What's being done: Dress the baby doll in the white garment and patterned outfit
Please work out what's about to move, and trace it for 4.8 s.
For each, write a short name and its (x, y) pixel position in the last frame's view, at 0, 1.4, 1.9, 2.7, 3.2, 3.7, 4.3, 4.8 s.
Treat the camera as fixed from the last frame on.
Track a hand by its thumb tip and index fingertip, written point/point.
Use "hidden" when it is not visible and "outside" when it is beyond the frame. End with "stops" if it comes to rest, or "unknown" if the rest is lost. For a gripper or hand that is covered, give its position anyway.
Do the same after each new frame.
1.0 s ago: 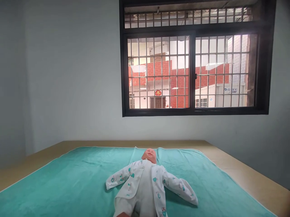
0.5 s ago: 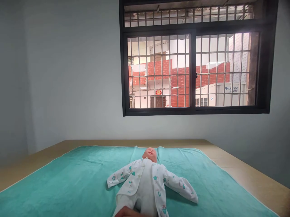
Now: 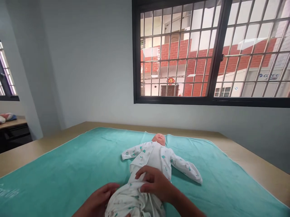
white patterned baby shirt: (154, 159) (156, 155) (152, 156) (154, 158) (130, 156) stops
white patterned baby pants: (134, 202) (159, 199) (159, 199) (159, 199) (159, 206) (157, 195) (159, 189) (163, 187)
left hand: (120, 188)/(123, 191) (144, 157)/(141, 161) (137, 154)/(138, 157) (124, 156)/(125, 153) (151, 185)/(151, 180) (149, 163)/(148, 167) (153, 154)/(151, 156) (152, 156)/(149, 149)
right hand: (138, 194)/(137, 180) (167, 154)/(167, 162) (170, 155)/(166, 155) (180, 160)/(180, 164) (161, 185)/(163, 185) (167, 164)/(167, 168) (166, 174)/(171, 175) (169, 156)/(171, 159)

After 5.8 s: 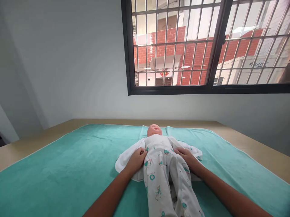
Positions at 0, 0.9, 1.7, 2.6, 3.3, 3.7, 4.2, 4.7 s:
white patterned baby pants: (167, 181) (167, 186) (169, 188) (169, 185) (164, 180) (163, 177) (162, 179) (163, 181)
left hand: (148, 150)/(146, 156) (149, 155)/(148, 155) (150, 160)/(146, 154) (148, 149)/(149, 153) (144, 148)/(144, 152) (142, 148)/(142, 150) (142, 149)/(144, 145) (140, 150)/(144, 148)
right hand: (174, 149)/(178, 156) (180, 166)/(178, 166) (174, 159)/(174, 157) (178, 151)/(179, 153) (168, 142)/(170, 145) (169, 143)/(169, 146) (169, 142)/(168, 141) (173, 147)/(169, 147)

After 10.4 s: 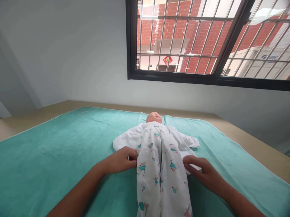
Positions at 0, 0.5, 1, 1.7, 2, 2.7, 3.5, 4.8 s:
white patterned baby shirt: (152, 137) (153, 142) (150, 140) (157, 135) (161, 141) (156, 143) stops
right hand: (186, 166)/(181, 168) (192, 154)/(195, 157) (185, 135)/(184, 138) (165, 147)/(162, 137) (177, 135)/(173, 134) (161, 118)/(160, 122) (159, 118)/(158, 122) (159, 121)/(158, 121)

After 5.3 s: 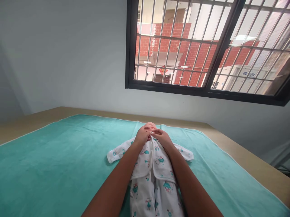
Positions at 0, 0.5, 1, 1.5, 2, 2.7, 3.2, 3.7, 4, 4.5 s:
left hand: (153, 131)/(152, 128) (154, 132)/(150, 127) (153, 132)/(151, 130) (148, 142)/(149, 141) (153, 145)/(156, 144) (155, 139)/(154, 138) (154, 138)/(154, 138) (156, 137)/(153, 137) (155, 139)/(153, 137) (152, 141)/(152, 137)
right hand: (152, 134)/(152, 132) (152, 134)/(153, 131) (153, 134)/(153, 132) (154, 135)/(159, 139) (158, 146)/(160, 147) (157, 138)/(159, 142) (156, 139)/(158, 144) (156, 142)/(155, 142) stops

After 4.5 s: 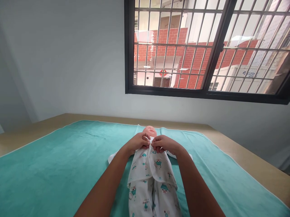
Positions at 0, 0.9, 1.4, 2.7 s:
left hand: (151, 145)/(150, 141) (151, 145)/(149, 140) (150, 146)/(149, 143) (150, 154)/(150, 156)
right hand: (153, 145)/(154, 147) (150, 145)/(154, 148) (151, 149)/(152, 147) (155, 156)/(157, 160)

